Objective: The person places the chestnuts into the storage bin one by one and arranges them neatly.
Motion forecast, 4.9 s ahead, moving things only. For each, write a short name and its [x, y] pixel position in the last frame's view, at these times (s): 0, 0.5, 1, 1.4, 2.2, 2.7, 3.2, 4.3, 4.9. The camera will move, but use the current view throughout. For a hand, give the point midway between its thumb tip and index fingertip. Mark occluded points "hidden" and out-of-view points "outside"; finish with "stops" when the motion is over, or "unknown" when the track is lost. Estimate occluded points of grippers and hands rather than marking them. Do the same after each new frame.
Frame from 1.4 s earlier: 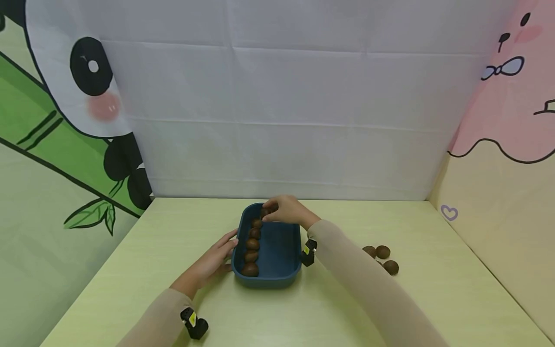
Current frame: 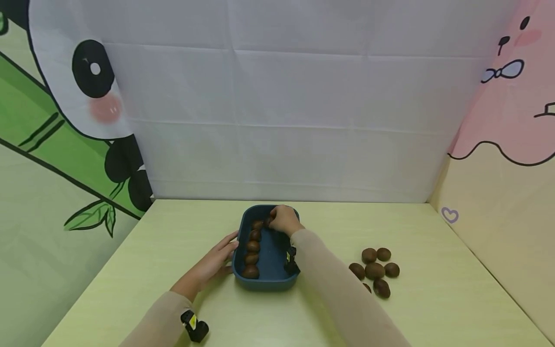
brown chestnut: [356, 271] [356, 271] [356, 271] [356, 271] [356, 271] [355, 270] [344, 256] [267, 225] [265, 233]
right hand: [263, 218] [260, 213] [279, 218] [304, 231] [339, 269] [341, 272] [331, 256] [258, 226] [255, 232]

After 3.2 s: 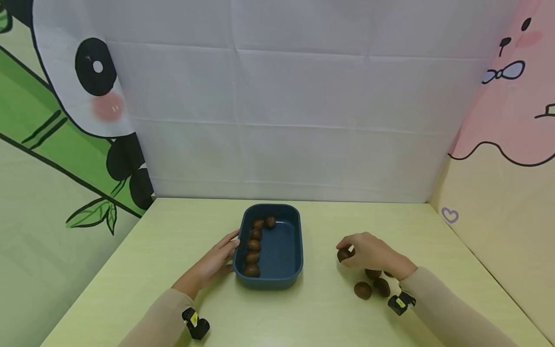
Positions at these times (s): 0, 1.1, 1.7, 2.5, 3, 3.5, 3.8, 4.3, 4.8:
brown chestnut: [344, 255] [269, 223] [266, 232] stops
right hand: [331, 255] [259, 224] [256, 231] [259, 231] [261, 226] [275, 226] [289, 231] [325, 256] [347, 285]

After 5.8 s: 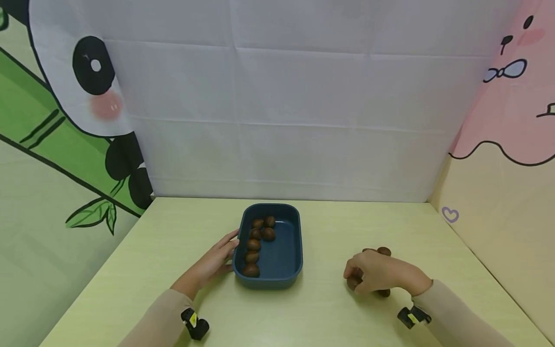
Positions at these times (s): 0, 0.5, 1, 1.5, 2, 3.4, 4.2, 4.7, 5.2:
brown chestnut: [354, 281] [323, 255] [284, 241] [269, 244] stops
brown chestnut: [383, 292] [383, 292] [383, 292] [383, 292] [383, 292] [383, 292] [383, 292] [381, 289] [364, 281]
right hand: [342, 284] [311, 257] [273, 243] [258, 245] [257, 243] [298, 241] [364, 280] [367, 293] [351, 283]

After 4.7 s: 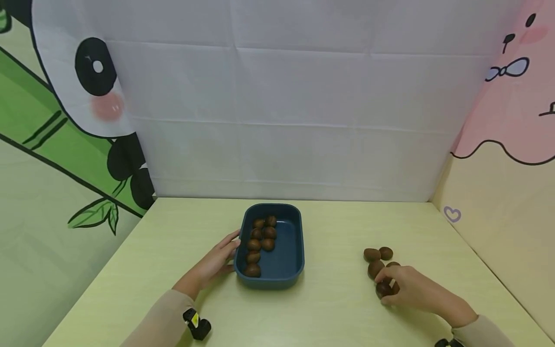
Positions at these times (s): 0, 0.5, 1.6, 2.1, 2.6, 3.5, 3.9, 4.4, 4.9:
brown chestnut: [383, 288] [366, 281] [289, 250] [270, 253] stops
right hand: [369, 293] [352, 283] [277, 254] [258, 257] [256, 258] [264, 251] [288, 248] [331, 252] [360, 265]

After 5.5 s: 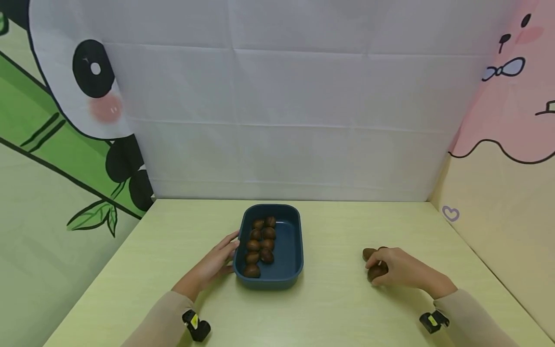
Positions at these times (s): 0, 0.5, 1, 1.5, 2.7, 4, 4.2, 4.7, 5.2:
brown chestnut: [376, 273] [356, 264] [319, 250] [281, 259] [267, 269] stops
right hand: [358, 275] [340, 265] [305, 254] [268, 262] [256, 272] [339, 245] [352, 249] [356, 254] [347, 250]

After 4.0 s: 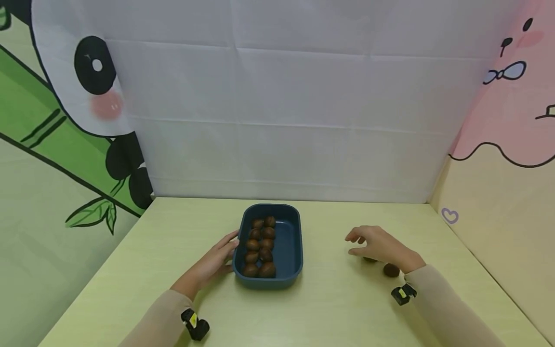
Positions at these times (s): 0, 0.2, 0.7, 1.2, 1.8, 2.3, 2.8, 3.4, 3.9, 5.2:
brown chestnut: [369, 258] [369, 258] [370, 254] [360, 249] [323, 243] [290, 250] [284, 261] [283, 266] stops
right hand: [339, 245] [351, 250] [355, 255] [346, 250] [310, 247] [278, 254] [275, 267] [274, 269] [276, 257] [367, 250]

